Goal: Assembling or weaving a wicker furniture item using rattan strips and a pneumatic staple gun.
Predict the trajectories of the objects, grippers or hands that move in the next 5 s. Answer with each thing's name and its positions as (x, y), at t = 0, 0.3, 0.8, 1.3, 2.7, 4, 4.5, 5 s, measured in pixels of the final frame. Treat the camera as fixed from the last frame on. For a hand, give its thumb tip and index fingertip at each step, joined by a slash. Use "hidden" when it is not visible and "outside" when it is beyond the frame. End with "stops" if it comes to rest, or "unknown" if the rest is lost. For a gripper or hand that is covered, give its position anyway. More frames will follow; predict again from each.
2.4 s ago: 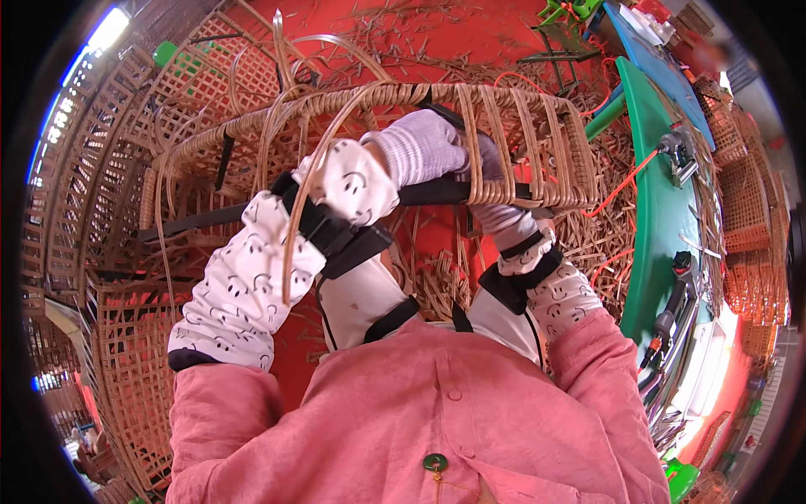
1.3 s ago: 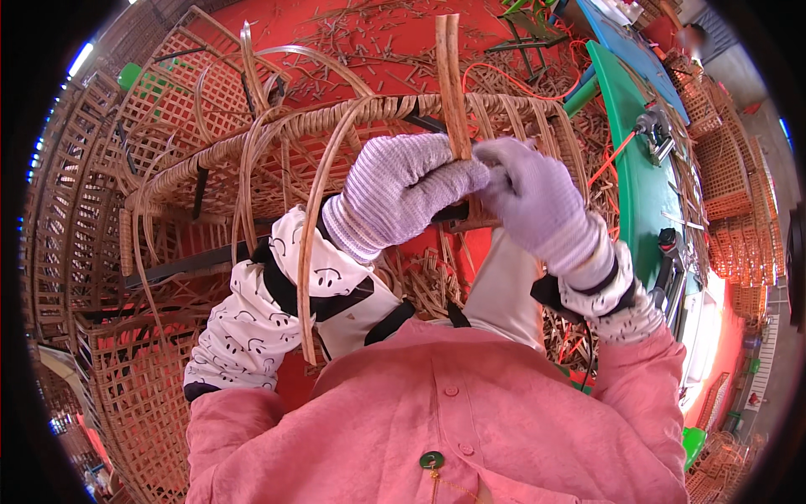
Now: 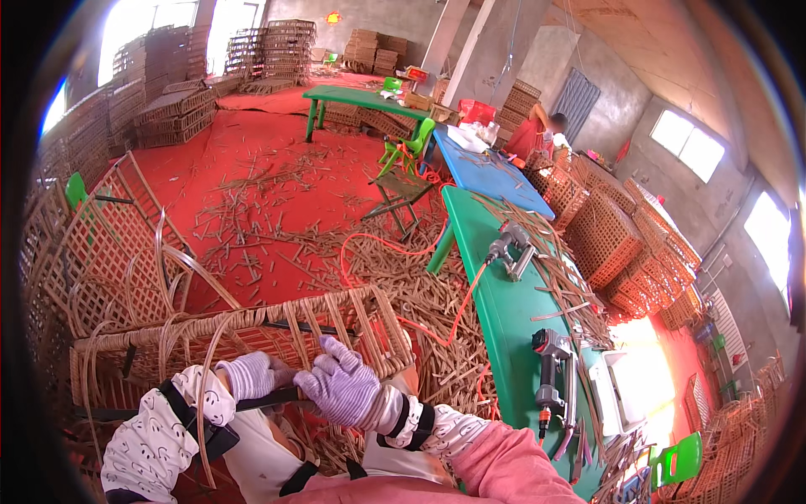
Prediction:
woven wicker furniture frame: (246, 353) (245, 365) (227, 361) (229, 362) (225, 367) (243, 373) (225, 390) (221, 386)
gray pneumatic staple gun with red cap: (554, 375) (554, 375) (554, 375) (554, 375) (554, 375) (553, 360) (447, 390) (434, 397)
doubled rattan strip: (300, 353) (293, 357) (278, 355) (304, 390) (298, 392) (317, 403) stops
left hand: (294, 380)/(291, 388) (289, 381)/(291, 376) (285, 365)/(287, 370) (307, 441)/(308, 426) (291, 405)/(283, 385) (308, 420)/(296, 400) (316, 422)/(304, 416) (318, 425)/(307, 420)
right hand: (313, 390)/(308, 377) (313, 399)/(306, 388) (306, 396)/(302, 367) (308, 402)/(302, 373) (303, 402)/(314, 382) (555, 361)/(555, 353) (485, 425)/(480, 410) (478, 430)/(470, 414)

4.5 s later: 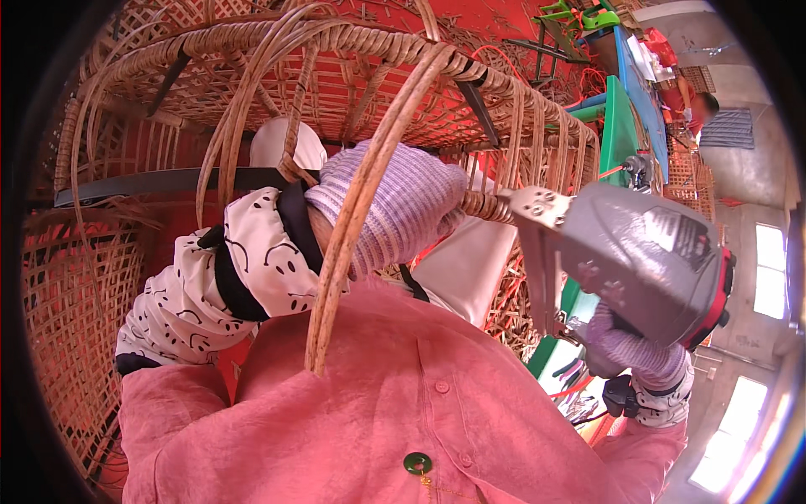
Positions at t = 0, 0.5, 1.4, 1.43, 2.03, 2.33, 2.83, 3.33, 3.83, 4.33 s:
woven wicker furniture frame: (334, 111) (331, 106) (340, 89) (348, 85) (410, 98) (413, 85) (412, 82) (386, 84) (380, 80) (373, 91)
gray pneumatic staple gun with red cap: (617, 271) (610, 271) (635, 283) (651, 289) (611, 292) (620, 285) stops
pink-handled cutters: (573, 372) (573, 372) (573, 372) (573, 372) (573, 372) (573, 372) (572, 372) (566, 373) (575, 368) (629, 255)
doubled rattan strip: (479, 204) (481, 198) (485, 188) (495, 190) hidden hidden hidden hidden hidden hidden
left hand: (458, 212)/(442, 197) (449, 216)/(432, 202) (454, 216)/(451, 165) (460, 213)/(456, 160) (475, 152)/(427, 157) (433, 108)/(391, 131) (422, 106)/(385, 131) (432, 117)/(393, 138) (452, 124)/(407, 143) (449, 151)/(406, 162)
right hand: (602, 324)/(602, 305) (591, 324)/(592, 302) (626, 314)/(620, 303) (636, 313)/(630, 306) (615, 281)/(609, 282) (596, 358)/(588, 372) (560, 380)/(561, 391) (573, 380)/(574, 387) (557, 366)/(562, 376) (602, 270)/(620, 236)

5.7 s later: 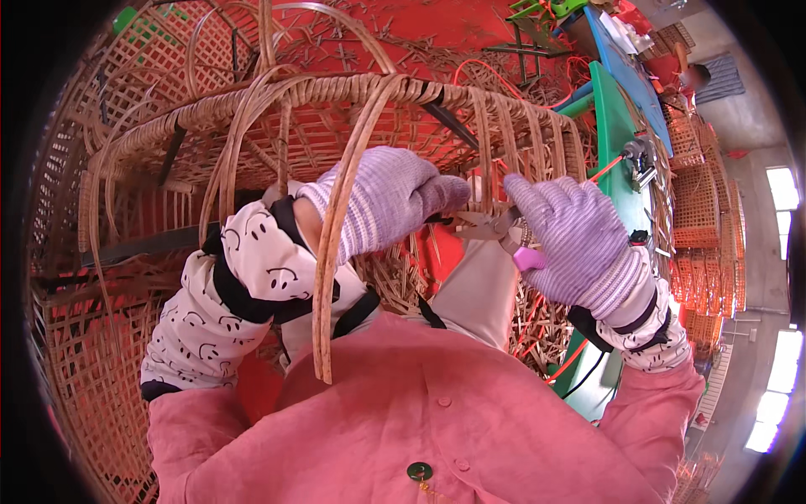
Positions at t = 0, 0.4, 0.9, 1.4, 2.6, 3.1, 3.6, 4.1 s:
pink-handled cutters: (504, 234) (492, 225) (629, 244) (622, 339) hidden (626, 362) stops
doubled rattan strip: (469, 214) (461, 212) (488, 193) stops
doubled rattan strip: (338, 202) (338, 202) (338, 202) (464, 91) (445, 197) (446, 194) (434, 210) (438, 175)
left hand: (455, 188)/(428, 200) (464, 193)/(437, 202) (362, 114)/(357, 89) (447, 68)/(454, 76) (404, 187)/(440, 132) (424, 140)/(412, 123) (418, 149)/(401, 140) (422, 196)/(393, 201)
right hand: (520, 254)/(515, 183) (511, 235)/(506, 172) (607, 253)/(637, 215) (604, 336)/(624, 334) (445, 237)/(421, 261) (439, 257)/(420, 283) (427, 293)/(411, 312) (416, 202)/(411, 183)

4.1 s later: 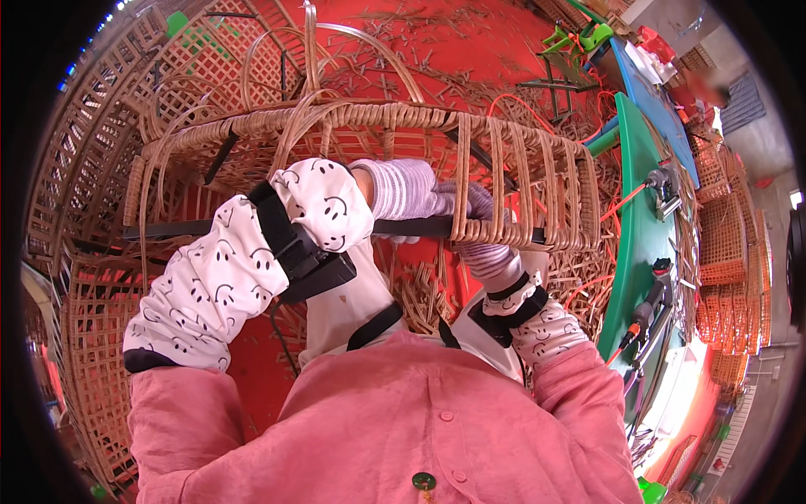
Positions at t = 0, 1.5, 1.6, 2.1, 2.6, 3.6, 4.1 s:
woven wicker furniture frame: (365, 157) (356, 165) (349, 168) (366, 166) (364, 166) (365, 160) (352, 166)
doubled rattan strip: (461, 189) (464, 166) (460, 158) (452, 195) (447, 228) (444, 203) (438, 224)
left hand: (445, 206)/(420, 211) (469, 158)/(461, 165) (465, 151)/(463, 155) (448, 252)/(458, 245) (418, 285)/(431, 267) (452, 235)/(452, 220) (408, 283)/(415, 270)
right hand: (440, 211)/(437, 196) (464, 180)/(475, 202) (464, 190)/(476, 212) (467, 240)/(462, 187) (445, 236)/(452, 207) (442, 236)/(451, 206) (424, 243)/(458, 222)

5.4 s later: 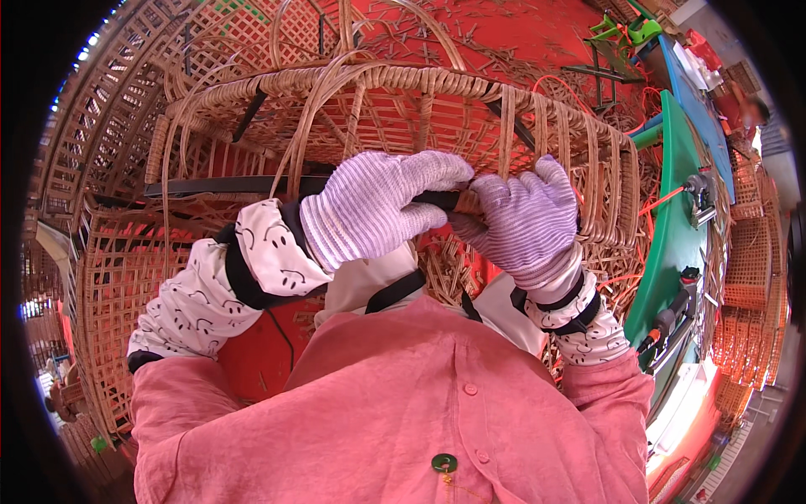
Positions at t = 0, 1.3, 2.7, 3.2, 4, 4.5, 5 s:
woven wicker furniture frame: (390, 132) (390, 130) (461, 138) (460, 162) (388, 155) (357, 154) (357, 151)
gray pneumatic staple gun with red cap: (680, 302) (680, 302) (680, 302) (682, 300) (694, 265) (420, 185) (436, 190)
doubled rattan strip: (469, 200) (467, 205) (426, 206) (444, 223) (475, 235) (480, 227) (468, 218)
left hand: (437, 219)/(459, 173) (453, 194)/(472, 158) (385, 202)/(393, 188) (408, 224)/(403, 207) (442, 245)/(451, 220) (439, 241)/(453, 219) (435, 241)/(439, 227)
right hand: (456, 217)/(491, 204) (456, 222)/(489, 206) (638, 392)/(645, 393) (675, 308)/(682, 316) (721, 318)/(723, 278) (621, 358)/(618, 297) (643, 378)/(593, 336)

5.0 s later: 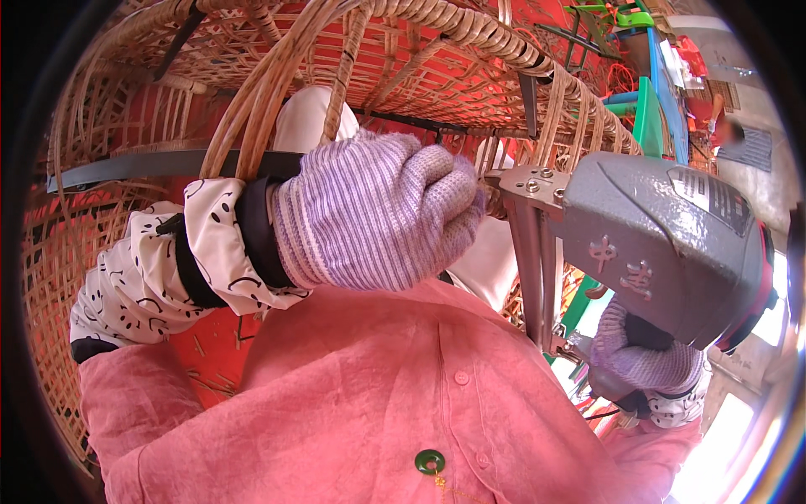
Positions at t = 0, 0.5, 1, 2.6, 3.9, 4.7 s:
woven wicker furniture frame: (353, 82) (348, 83) (348, 84) (422, 47) (422, 47) (406, 61)
gray pneumatic staple gun with red cap: (636, 258) (630, 262) (636, 280) (635, 310) stops
doubled rattan strip: (494, 192) hidden hidden (529, 146) (529, 146) hidden
doubled rattan strip: (264, 101) (264, 101) (264, 101) (422, 175) (458, 89) (464, 26)
left hand: (444, 210)/(455, 196) (443, 212)/(459, 199) (449, 200)/(527, 136) (480, 67)/(519, 56) (465, 100)/(428, 82) (503, 83)/(498, 75)
right hand: (649, 381)/(616, 341) (617, 380)/(600, 330) (609, 348)/(615, 304) (595, 237)/(543, 228) (445, 153)/(436, 133) (473, 116)/(481, 142)

